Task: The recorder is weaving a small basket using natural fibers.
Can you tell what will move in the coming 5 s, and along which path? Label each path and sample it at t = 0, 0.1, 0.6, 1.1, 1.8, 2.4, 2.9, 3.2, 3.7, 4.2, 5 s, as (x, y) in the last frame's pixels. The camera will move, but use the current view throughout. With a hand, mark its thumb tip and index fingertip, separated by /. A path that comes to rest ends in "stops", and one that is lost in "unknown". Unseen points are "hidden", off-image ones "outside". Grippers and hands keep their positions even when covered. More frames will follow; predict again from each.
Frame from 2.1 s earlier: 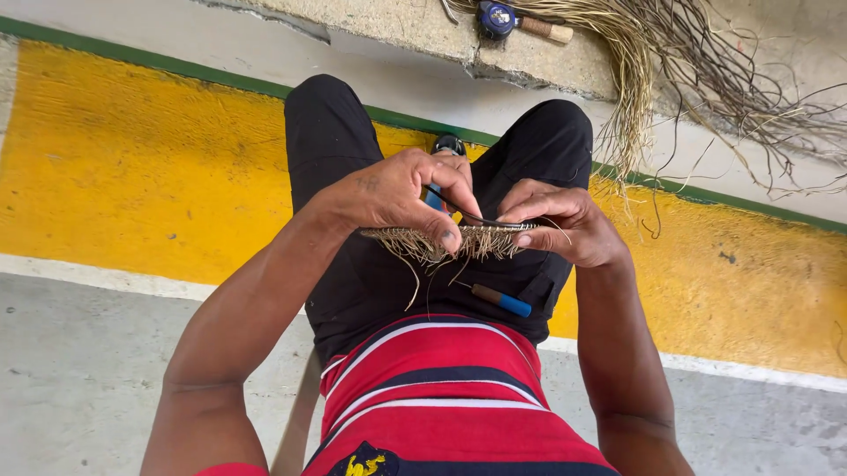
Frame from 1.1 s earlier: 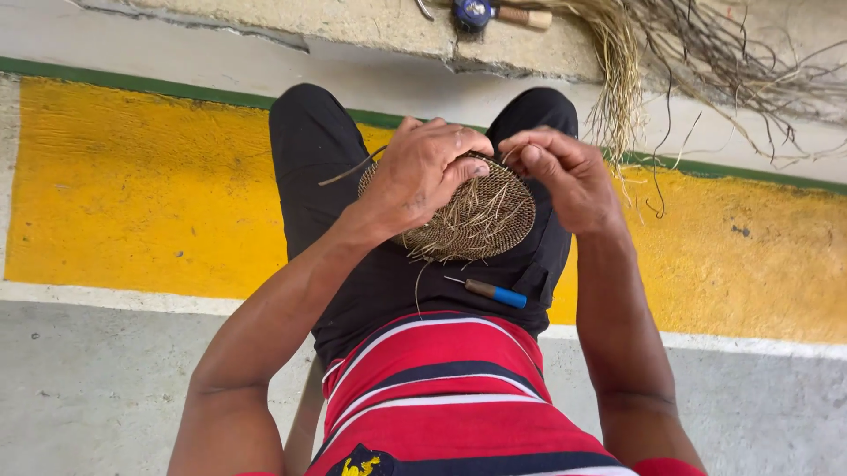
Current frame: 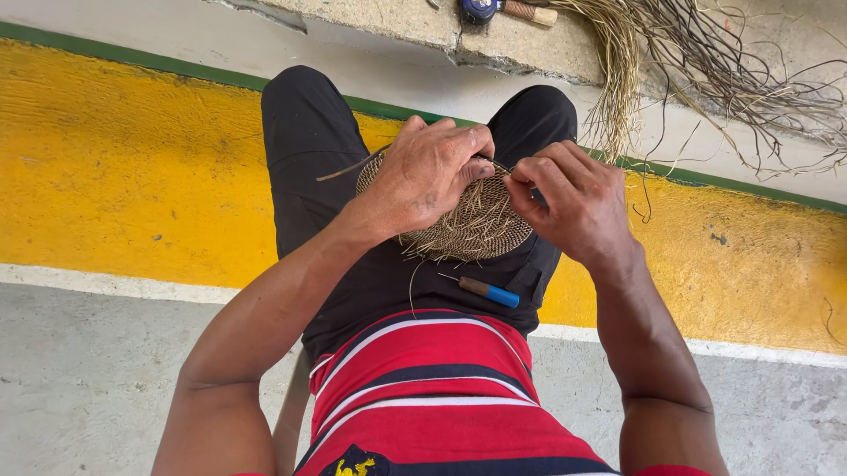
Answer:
round woven fiber basket base: (450, 204) (450, 203) (454, 208) (454, 213) (473, 243) (474, 217) (470, 218) (462, 214) (453, 210) (450, 208) (455, 217)
left hand: (495, 176)/(482, 165) (494, 176)/(484, 165) (493, 184)/(488, 174) (489, 193)/(485, 181) (479, 242)/(485, 218) (487, 180)/(495, 169) (481, 183)/(495, 173) (478, 171)/(500, 164) (499, 175)/(493, 162) (499, 175)/(490, 172) (498, 187)/(488, 184)
right hand: (508, 176)/(523, 179) (507, 177)/(521, 180) (508, 192)/(519, 192) (503, 199)/(517, 195) (501, 232)/(485, 222) (498, 155)/(490, 166) (494, 151)/(523, 169) (534, 145)/(522, 157) (515, 188)/(524, 174) (512, 181)/(524, 180) (504, 196)/(521, 191)

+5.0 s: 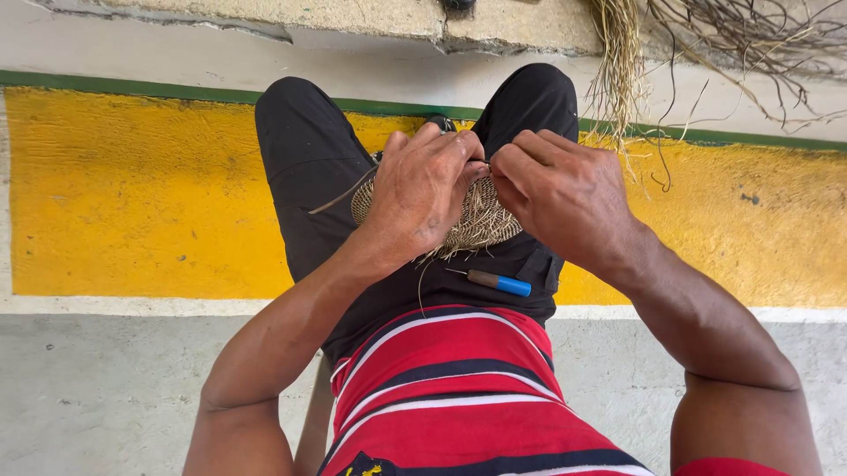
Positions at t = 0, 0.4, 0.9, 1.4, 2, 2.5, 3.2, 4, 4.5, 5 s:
round woven fiber basket base: (445, 206) (457, 227) (459, 238) (459, 217) (443, 212) (439, 207) (436, 208) (452, 200) (435, 170) (443, 162)
blue-handled awl: (496, 282) (496, 282) (496, 282) (496, 282) (496, 282) (496, 282) (496, 282) (496, 282) (487, 289) (520, 227)
left hand: (487, 170)/(477, 167) (473, 220)/(465, 203) (468, 238)/(474, 222) (471, 204)/(465, 186) (448, 188)/(461, 143) (435, 171)/(435, 155) (461, 151)/(466, 138) (466, 149)/(458, 138) (436, 101)/(425, 94) (453, 142)/(450, 121)
right hand: (493, 178)/(508, 171) (501, 201)/(492, 176) (488, 229)/(479, 226) (483, 183)/(472, 186) (469, 195)/(465, 182) (468, 186)/(460, 166) (461, 177)/(460, 163) (475, 148)/(480, 140) (479, 300)/(480, 281) (502, 225)/(503, 182)

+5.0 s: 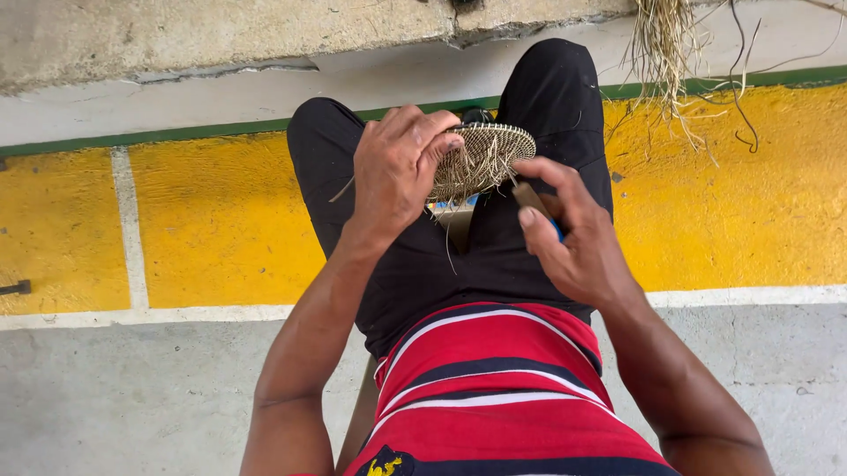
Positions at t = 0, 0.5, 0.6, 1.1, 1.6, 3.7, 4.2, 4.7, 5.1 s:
round woven fiber basket base: (454, 161) (461, 169) (460, 168) (462, 178) (463, 179) (440, 155) (458, 147) (453, 156) (437, 167)
blue-handled awl: (540, 214) (514, 208) (516, 213) (512, 219) (507, 218) (492, 173) (510, 158) (504, 161) (485, 179)
long tan fiber strand: hidden hidden hidden hidden hidden hidden hidden outside (435, 112)
left hand: (460, 140)/(455, 120) (468, 152)/(466, 136) (470, 157)/(467, 138) (463, 170)/(467, 154) (458, 167)/(461, 153) (452, 129)/(443, 111) (456, 117)/(453, 104) (452, 111)/(451, 93) (438, 116)/(441, 109)
right hand: (522, 215)/(518, 171) (510, 193)/(494, 166) (515, 190)/(491, 169) (512, 193)/(490, 186) (505, 189)/(484, 179) unknown

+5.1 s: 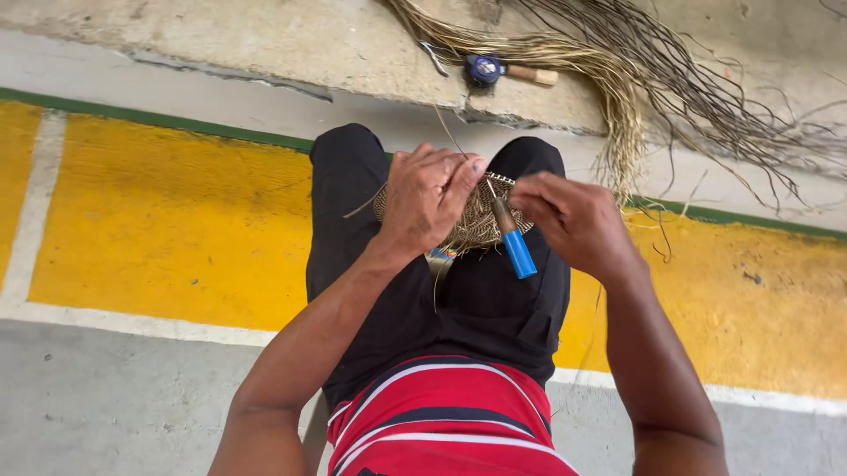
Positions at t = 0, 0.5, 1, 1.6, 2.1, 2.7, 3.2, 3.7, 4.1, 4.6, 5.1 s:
round woven fiber basket base: (455, 212) (457, 211) (467, 223) (449, 272) stops
blue-handled awl: (512, 235) (508, 237) (503, 265) (481, 353) stops
small wooden-handled knife: (531, 74) (531, 74) (531, 74) (524, 88) (534, 166) (499, 213) (496, 216) (498, 214) (511, 210) (517, 200) (555, 200)
long tan fiber strand: (476, 165) (498, 199) (470, 173) (489, 286) (465, 193) (474, 221) (474, 222) (475, 223) (479, 223) (480, 211) (486, 210)
left hand: (485, 171)/(481, 165) (478, 163)/(473, 164) (478, 187)/(477, 187) (465, 286)/(470, 302) (452, 209)/(462, 221) (463, 222)/(470, 241) (460, 227)/(469, 244) (458, 231)/(467, 246) (463, 234)/(470, 248) (469, 226)/(464, 230) (460, 232)/(457, 245)
right hand: (519, 207)/(518, 197) (592, 320)/(594, 317) (547, 130)/(543, 129) (512, 94)/(509, 84) (529, 143)/(520, 148) (484, 224)/(479, 204) (483, 231)/(480, 207) (489, 228)/(486, 203) (506, 219)/(506, 199) (493, 214)/(491, 197) (551, 171)/(550, 166)

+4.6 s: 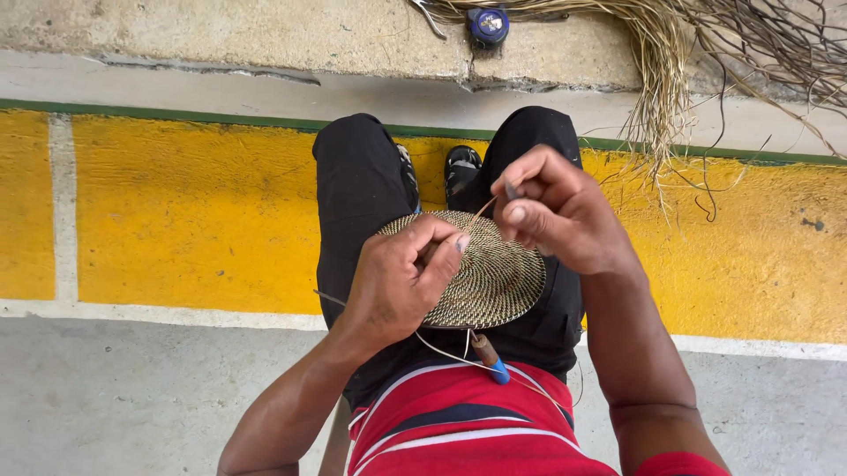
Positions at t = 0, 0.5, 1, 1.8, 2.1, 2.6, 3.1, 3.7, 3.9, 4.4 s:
round woven fiber basket base: (455, 270) (455, 270) (455, 270) (455, 270) (455, 270) (455, 270) (450, 263) (450, 262) (457, 266) (460, 241)
blue-handled awl: (490, 357) (490, 357) (490, 357) (490, 357) (490, 357) (490, 357) (489, 353) (494, 351) (528, 326) (555, 306)
small wooden-handled knife: (521, 206) (576, 197) (510, 181) (518, 199) (494, 219) (547, 45) (590, 69) stops
long tan fiber strand: (478, 218) (486, 216) (464, 196) (438, 180) (460, 219) (450, 209) (516, 262) (480, 238) (510, 227) (541, 209)
left hand: (464, 241)/(460, 241) (454, 248)/(453, 257) (448, 235)/(445, 233) (421, 222)/(420, 234) (436, 244)/(437, 256) (431, 251)/(435, 260) (481, 283)/(484, 258) (449, 319)/(454, 302) (476, 265)/(481, 250) (516, 239)/(514, 225)
right hand: (493, 222)/(492, 198) (569, 161)/(568, 152) (502, 178)/(498, 160) (509, 205)/(490, 172) (480, 214)/(471, 205) (530, 47)/(536, 45) (537, 268)/(532, 288) (838, 318)/(813, 286) (706, 294)/(701, 289) (556, 277)/(558, 270)

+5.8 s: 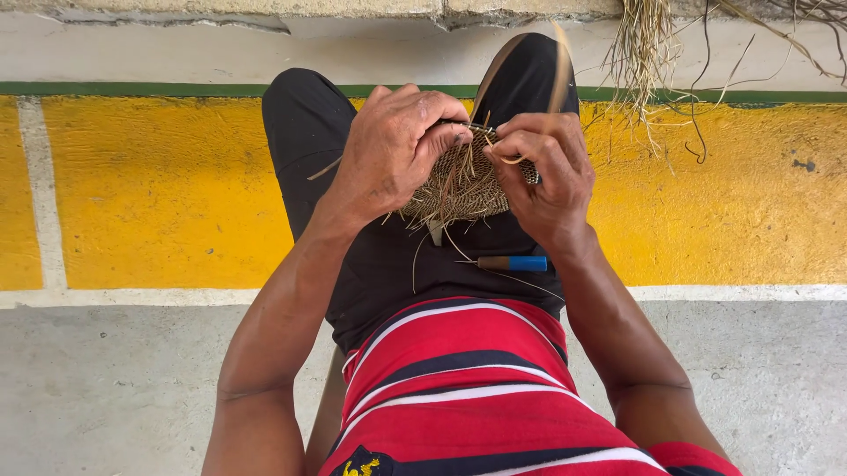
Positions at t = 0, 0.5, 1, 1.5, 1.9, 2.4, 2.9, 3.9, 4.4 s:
round woven fiber basket base: (453, 175) (453, 175) (452, 176) (432, 174) (433, 169) (431, 158) (447, 172) (451, 200) (446, 195)
long tan fiber strand: (561, 59) (600, 45) (582, 115) (598, 91) (634, 102) (573, 124) (540, 190) (495, 199) (488, 203)
left hand: (468, 134)/(464, 123) (470, 141)/(468, 129) (472, 139)/(467, 127) (460, 114)/(471, 110) (456, 103)/(465, 99) (464, 101)/(471, 98) (478, 139)/(477, 119) (481, 188)/(477, 172) (472, 191)/(476, 177)
right hand: (486, 149)/(505, 148) (481, 148)/(496, 146) (484, 147)/(496, 144) (843, 36)/(819, 22) outside (539, 261)/(554, 236) (531, 261)/(536, 247) (511, 92)/(498, 111) (512, 88)/(521, 109)

